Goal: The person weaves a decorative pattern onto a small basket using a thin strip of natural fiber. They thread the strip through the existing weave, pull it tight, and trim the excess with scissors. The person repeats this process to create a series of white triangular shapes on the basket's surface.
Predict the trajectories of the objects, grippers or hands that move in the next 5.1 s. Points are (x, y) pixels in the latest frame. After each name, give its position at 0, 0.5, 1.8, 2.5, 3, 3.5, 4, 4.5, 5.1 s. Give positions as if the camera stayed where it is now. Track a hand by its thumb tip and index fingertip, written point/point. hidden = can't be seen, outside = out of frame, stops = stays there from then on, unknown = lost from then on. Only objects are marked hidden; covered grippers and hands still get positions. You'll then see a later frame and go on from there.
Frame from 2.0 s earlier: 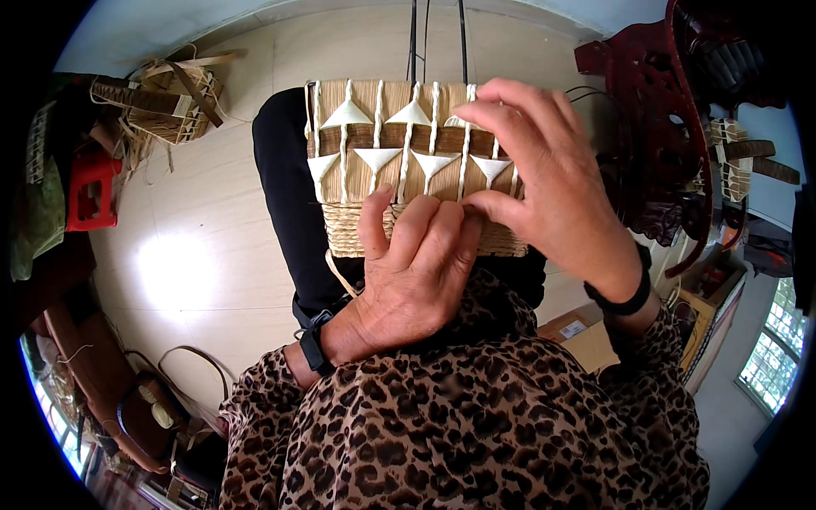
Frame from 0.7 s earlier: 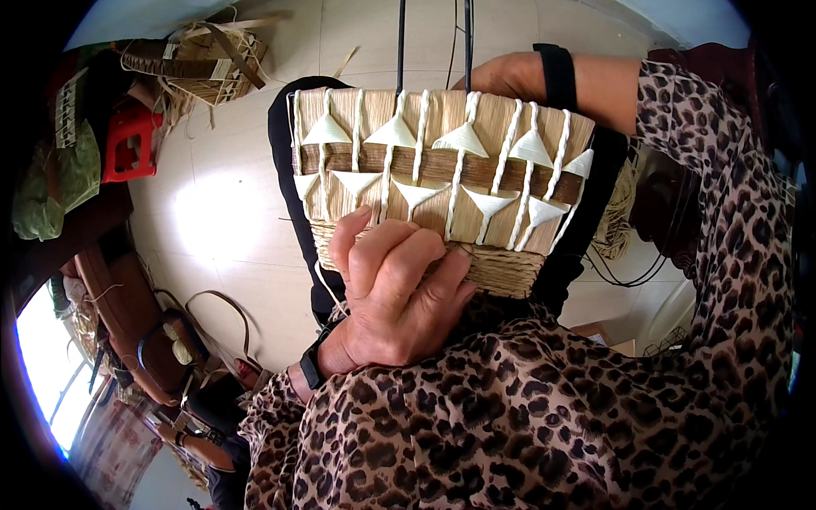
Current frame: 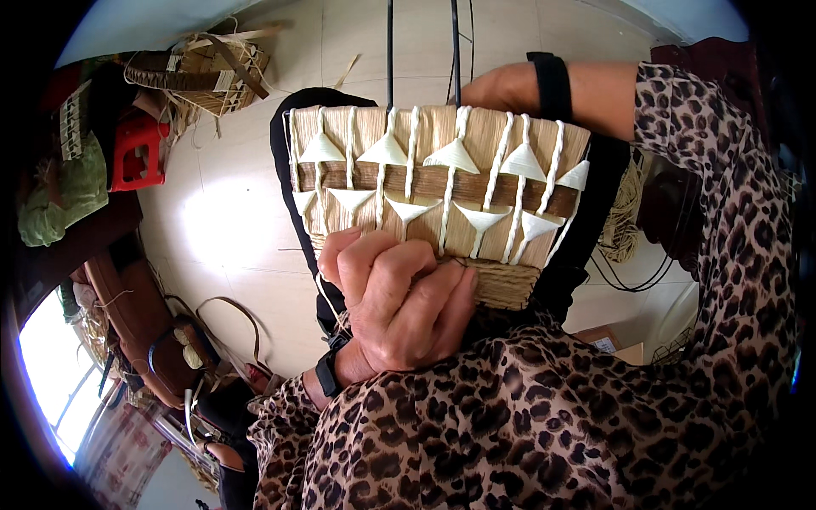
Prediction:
small woven basket with white triangles: (431, 207) (424, 215) (428, 211) (422, 214) (419, 208) (430, 204) (428, 190) (434, 192) (433, 198)
left hand: (469, 269)/(461, 260) (459, 273)/(442, 270) (442, 284)/(449, 263) (440, 286)/(449, 258) (447, 282)/(450, 257) (418, 290)/(414, 273) (420, 275)/(444, 248) (443, 277)/(463, 251) (451, 282)/(473, 257)
right hand: (467, 115)/(462, 116) (465, 118)/(457, 119) (474, 116)/(465, 116) (474, 112)/(457, 121) (470, 108)/(461, 106) (479, 100)/(472, 98) (472, 85)/(463, 83) (485, 80)/(477, 78) (490, 92)/(481, 90)

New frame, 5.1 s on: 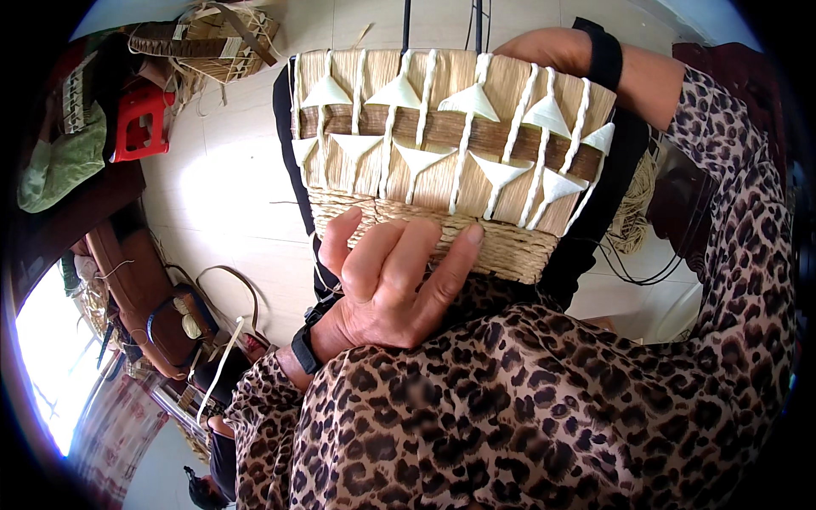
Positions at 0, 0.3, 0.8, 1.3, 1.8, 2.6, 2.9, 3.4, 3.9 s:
small woven basket with white triangles: (444, 163) (452, 168) (456, 154) (474, 133) (458, 143) (439, 149) (431, 172) (427, 166) (436, 147)
left hand: (459, 249)/(484, 222) (470, 250)/(495, 228) (457, 248)/(472, 224) (416, 205)/(358, 163) (451, 191)/(268, 92) (492, 251)/(491, 200) (484, 278)/(476, 227) (480, 272)/(476, 221) (489, 243)/(488, 199)
right hand: (505, 61)/(496, 60) (520, 73)/(508, 72) (530, 71)/(518, 71) (535, 64)/(525, 64) (533, 63)/(522, 63) (518, 64)/(509, 64) (519, 89)/(506, 90) (517, 83)/(504, 82) (509, 69)/(499, 68)

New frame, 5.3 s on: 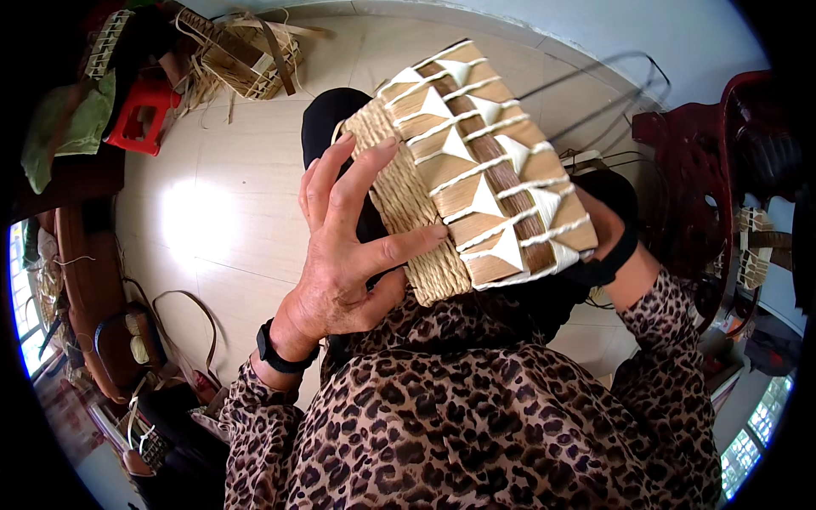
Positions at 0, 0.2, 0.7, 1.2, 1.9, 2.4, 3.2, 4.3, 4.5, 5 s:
small woven basket with white triangles: (467, 176) (477, 180) (474, 193) (485, 192) (485, 193) (486, 193) (494, 199) (514, 200) (514, 203) (494, 190)
left hand: (394, 258)/(447, 228) (387, 252)/(412, 163) (441, 251)/(390, 129) (429, 261)/(433, 131) unknown
right hand: (528, 180)/(496, 179) (528, 211)/(495, 210) (538, 257)/(496, 223) unknown

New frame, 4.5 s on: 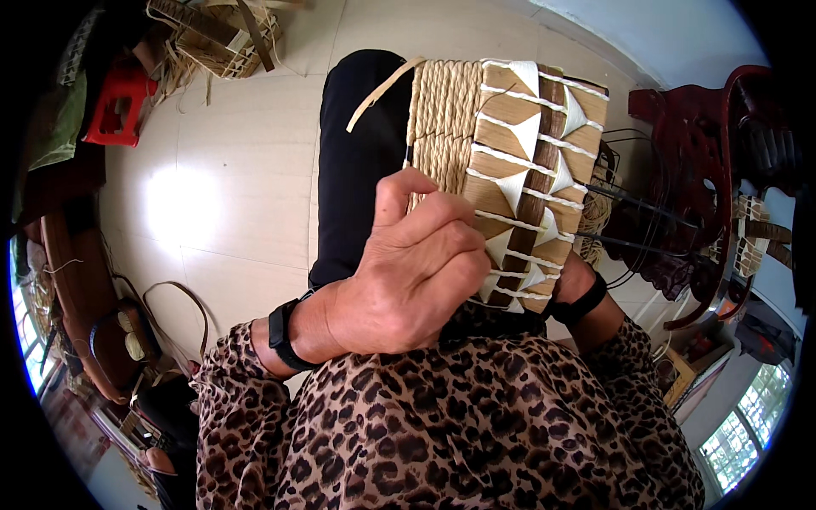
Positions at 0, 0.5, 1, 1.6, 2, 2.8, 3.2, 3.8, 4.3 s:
small woven basket with white triangles: (505, 185) (488, 169) (463, 142) (460, 172) (457, 163) (470, 159) (473, 163) (463, 156) (458, 151)
thin dark wire: hidden hidden hidden hidden (444, 190) (493, 204) (492, 206) (474, 189) (465, 191)
left hand: (478, 253)/(481, 245) (370, 77)/(364, 31) (399, 58)/(411, 41) (364, 216)/(368, 170) (341, 178)/(338, 154) (468, 267)/(503, 234) (473, 272)/(502, 245) (466, 255)/(493, 231) (433, 196)/(450, 181)

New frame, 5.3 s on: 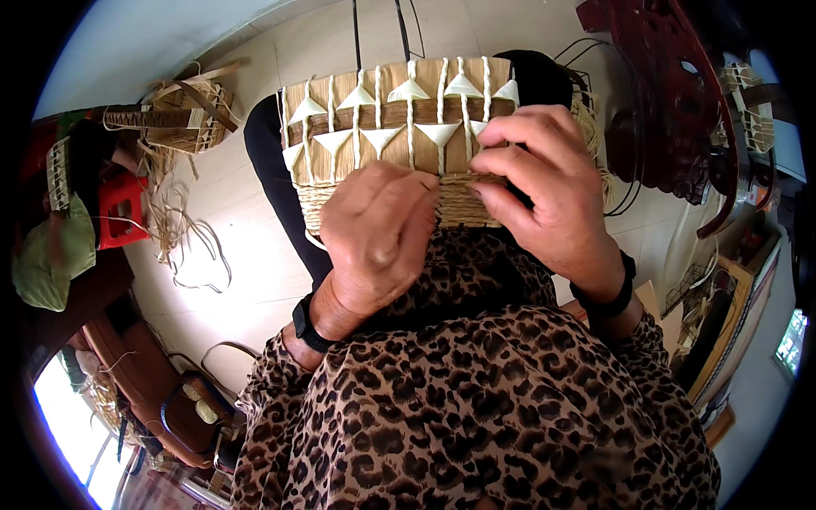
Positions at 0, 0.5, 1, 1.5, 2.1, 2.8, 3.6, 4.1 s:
small woven basket with white triangles: (400, 145) (424, 139) stops
thin dark wire: (456, 177) (429, 171) (418, 161) (454, 165) (450, 175) (444, 162) (465, 165) (443, 170)
left hand: (436, 176)/(439, 169) (326, 197)/(325, 172) (349, 170)/(346, 143) (418, 177)/(431, 157) (411, 184)/(411, 172) (309, 170)/(304, 147) (392, 185)/(381, 157) (375, 178)/(374, 167)
right hand: (487, 173)/(489, 154) (499, 166)/(500, 157) (491, 153)/(507, 155) (477, 152)/(493, 156) (487, 161)/(502, 172) (565, 123)/(552, 114) (536, 198)/(535, 194) (524, 161)/(523, 144)

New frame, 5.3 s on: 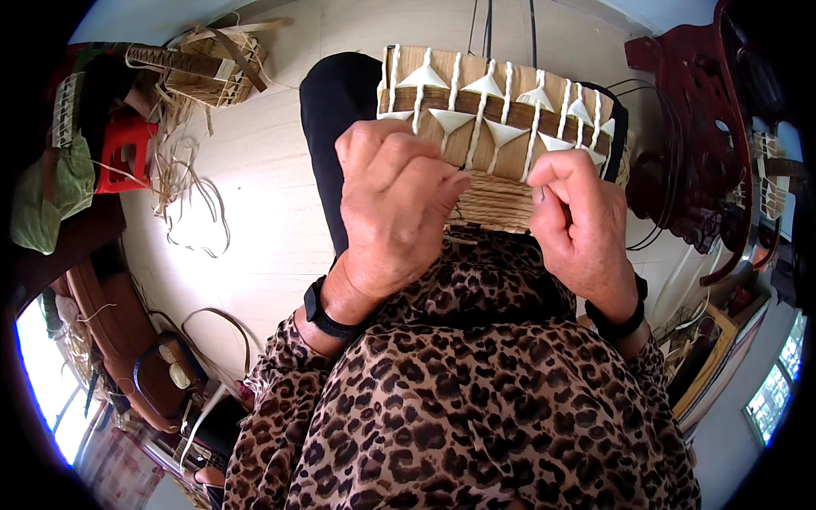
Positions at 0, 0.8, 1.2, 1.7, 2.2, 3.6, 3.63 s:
small woven basket with white triangles: (491, 143) (491, 143) (474, 140) (473, 142) (479, 144) (463, 151) (462, 151)
thin dark wire: (497, 177) (505, 176) (516, 176) (528, 164) (519, 180) (510, 191) (510, 191)
left hand: (468, 174)/(456, 162) (397, 208)/(389, 184) (473, 239)/(498, 169) (482, 239)/(504, 165) (495, 246)/(512, 174) (476, 246)/(489, 180) (473, 247)/(486, 182)
right hand: (549, 173)/(543, 162) (608, 178)/(604, 157) (550, 189)/(548, 170) (544, 172)/(545, 160) (543, 177)/(543, 163) (545, 187)/(541, 165) (543, 184)/(541, 162)

